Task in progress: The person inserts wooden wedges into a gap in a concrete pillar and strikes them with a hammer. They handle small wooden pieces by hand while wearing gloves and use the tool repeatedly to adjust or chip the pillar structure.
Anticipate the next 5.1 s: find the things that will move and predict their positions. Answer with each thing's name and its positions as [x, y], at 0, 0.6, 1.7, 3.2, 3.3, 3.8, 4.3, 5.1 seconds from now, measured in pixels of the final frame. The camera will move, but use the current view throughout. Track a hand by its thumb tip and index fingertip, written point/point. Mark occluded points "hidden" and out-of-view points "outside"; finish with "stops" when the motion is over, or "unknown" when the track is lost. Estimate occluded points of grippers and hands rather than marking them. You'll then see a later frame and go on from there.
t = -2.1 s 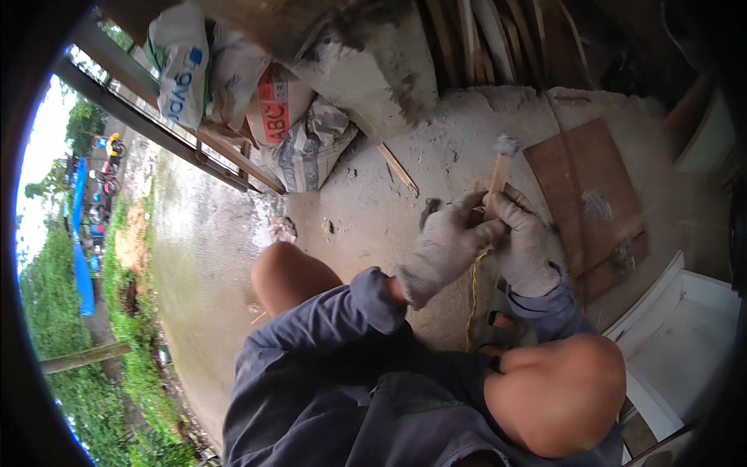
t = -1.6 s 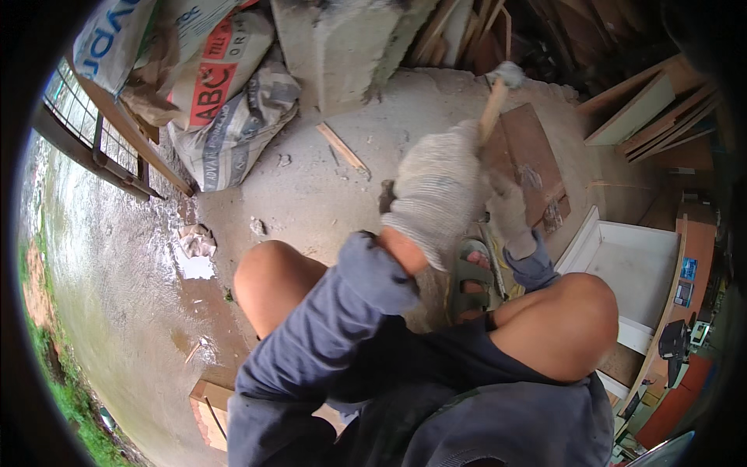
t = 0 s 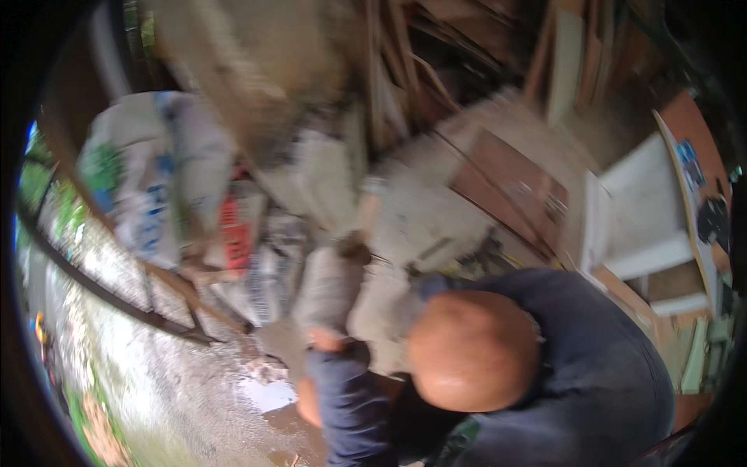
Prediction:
flat wooden stick tipped with grey putty: [366, 212] hidden [339, 302] [294, 269] [296, 267] [304, 258] [311, 255] [326, 260]
narrow plywood strip: [345, 260] [345, 260] [345, 260] [382, 231] [406, 231] [419, 237] [390, 274] [392, 279]
left hand: [349, 256]/[354, 250] [326, 296]/[323, 286] [342, 330]/[339, 319] [298, 302]/[293, 292] [301, 301]/[296, 291] [305, 290]/[299, 281] [311, 289]/[306, 280] [322, 291]/[321, 281]
right hand: [454, 320]/[461, 321] [490, 269]/[489, 263] [525, 250]/[528, 227] [382, 238]/[379, 234] [394, 237]/[391, 234] [419, 254]/[413, 252] [486, 326]/[470, 323] [411, 273]/[406, 267]

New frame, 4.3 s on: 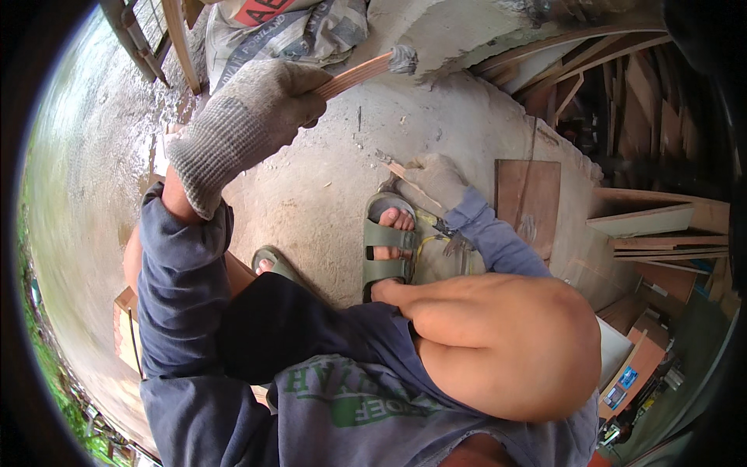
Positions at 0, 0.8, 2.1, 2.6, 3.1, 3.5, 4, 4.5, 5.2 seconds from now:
flat wooden stick tipped with grey putty: [358, 75] [368, 96] [342, 61] [389, 44] [376, 11] [372, 4] [342, 7] [427, 1] outside
narrow plywood strip: [409, 180] [390, 179] [394, 145] [455, 93] [390, 97] [370, 103] [355, 63] [470, 105] [540, 32]
left hand: [319, 105]/[321, 92] [328, 118]/[336, 108] [324, 99]/[327, 96] [421, 84]/[400, 83] [390, 46]/[391, 57] [387, 38]/[380, 47] [354, 37]/[355, 51] [414, 30]/[400, 9] [450, 7]/outside
right hand: [427, 321]/[416, 300] [409, 194]/[407, 182] [391, 157]/[390, 141] [472, 85]/[445, 71] [402, 69]/[390, 68] [386, 73]/[384, 86] [359, 90]/[368, 54] [476, 134]/[483, 109] [565, 118]/[574, 57]

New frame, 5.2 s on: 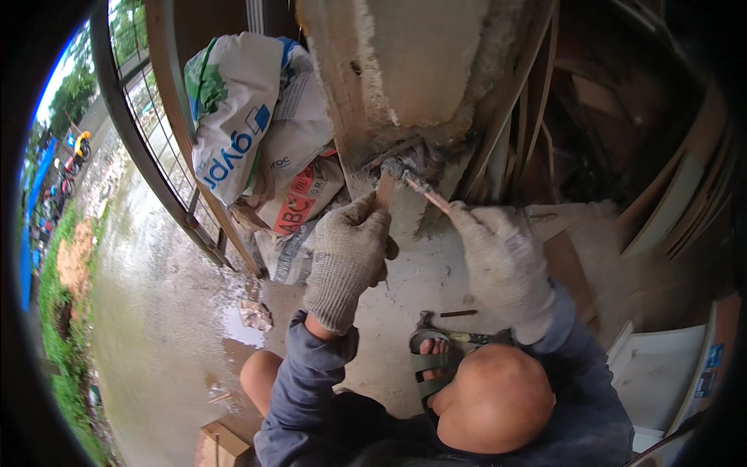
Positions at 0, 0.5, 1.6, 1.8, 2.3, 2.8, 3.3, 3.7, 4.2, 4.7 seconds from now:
flat wooden stick tipped with grey putty: [385, 189] [392, 190] [378, 191] [377, 190] [388, 197] [380, 201] [380, 192] [369, 187] [396, 185] [375, 189]
narrow plywood strip: [434, 197] [452, 181] [438, 156] [438, 152] [445, 169] [450, 286] stops
left hand: [381, 215]/[384, 199] [388, 209]/[399, 203] [372, 208]/[385, 215] [368, 215]/[378, 216] [378, 222]/[382, 221] [371, 222]/[374, 228] [365, 211]/[372, 206] [353, 207]/[360, 198] [402, 202]/[401, 198] [378, 209]/[378, 208]
right hand: [477, 241]/[455, 202] [472, 217]/[463, 191] [451, 179]/[446, 165] [454, 168]/[450, 161] [461, 201]/[457, 183] [474, 254]/[457, 224] [409, 203]/[423, 198] [420, 199]/[433, 195] [414, 206]/[416, 201] [381, 231]/[386, 207]

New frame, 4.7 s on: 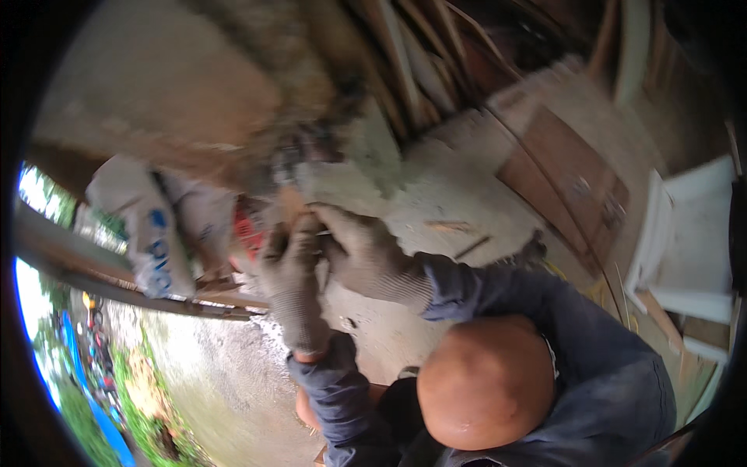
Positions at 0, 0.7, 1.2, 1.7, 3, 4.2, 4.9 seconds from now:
flat wooden stick tipped with grey putty: [291, 201] [248, 254] [264, 248] [273, 225] [295, 199] [295, 197] [285, 198]
short dark metal rod: [472, 248] [472, 248] [465, 240] [406, 205] [290, 174] [284, 172] hidden
left hand: [304, 219]/[308, 214] [255, 273]/[263, 269] [266, 270]/[277, 274] [271, 256]/[273, 247] [294, 220]/[288, 200] [311, 240]/[302, 220] [289, 253]/[280, 217]
right hand: [321, 237]/[308, 213] [460, 253]/[449, 244] [483, 247]/[474, 242] [450, 208]/[433, 186] [303, 152]/[301, 137] [309, 163]/[306, 151] [328, 172]/[323, 163]

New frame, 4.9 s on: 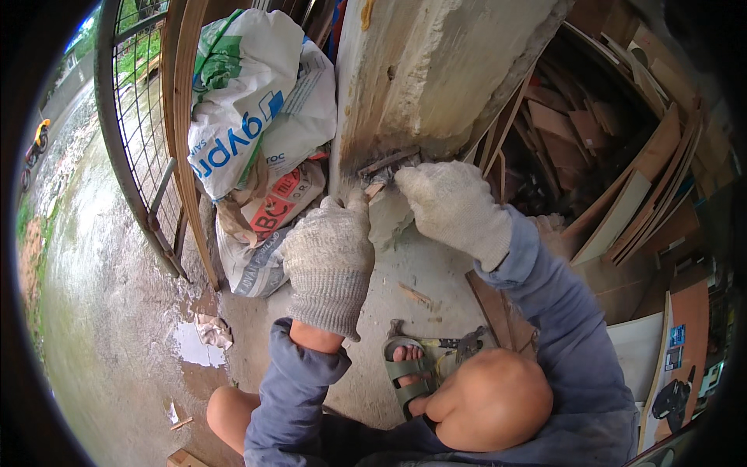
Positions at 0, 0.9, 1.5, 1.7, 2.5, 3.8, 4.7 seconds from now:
flat wooden stick tipped with grey putty: [373, 189] [384, 181] [374, 189] [372, 190] [366, 195] [358, 187] [368, 193]
short dark metal rod: hidden hidden [399, 191] [394, 183] [401, 185] [406, 176] [405, 168]
left hand: [343, 230]/[352, 199] [359, 211]/[361, 192] [370, 201]/[366, 189] [369, 203]/[367, 188] [361, 209]/[362, 195] [347, 199]/[351, 187] [354, 205]/[356, 188]
right hand: [420, 195]/[416, 188] [432, 187]/[428, 177] [430, 224]/[416, 201] [417, 214]/[408, 192] [413, 209]/[412, 196] [423, 197]/[424, 181] [423, 176]/[423, 172]

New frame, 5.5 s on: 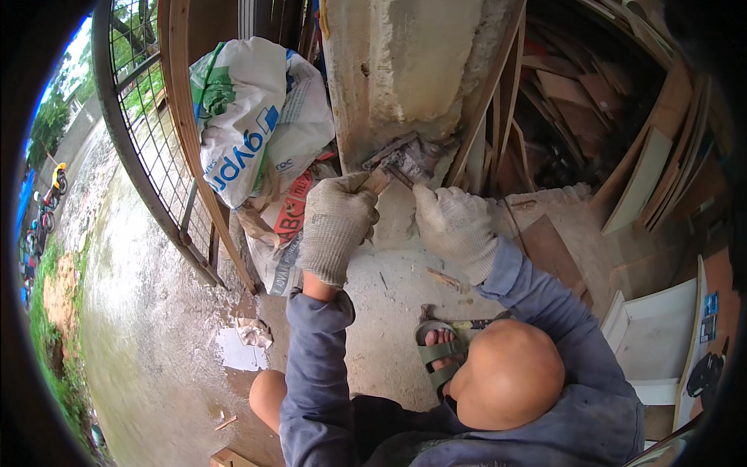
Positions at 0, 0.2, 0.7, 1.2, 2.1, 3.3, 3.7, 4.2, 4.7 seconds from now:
flat wooden stick tipped with grey putty: [376, 182] [381, 178] [379, 182] [383, 172] [385, 182] [366, 175] [371, 178] [376, 182] [393, 201]
short dark metal rod: [402, 177] [410, 170] [416, 173] [410, 172] [405, 166] [387, 152] [367, 164] [380, 194] [380, 194]
left hand: [370, 192]/[372, 178] [371, 189]/[375, 174] [367, 198]/[374, 184] [362, 202]/[370, 178] [382, 205]/[365, 208] [336, 190]/[358, 173] [330, 193]/[341, 181] [368, 198]/[364, 184] [390, 224]/[385, 212]
right hand: [429, 208]/[423, 189] [433, 200]/[430, 184] [435, 203]/[432, 186] [432, 195]/[430, 180] [426, 185]/[422, 176] [419, 147]/[428, 144] [412, 161]/[416, 159] [454, 169]/[453, 158] [417, 204]/[403, 202]

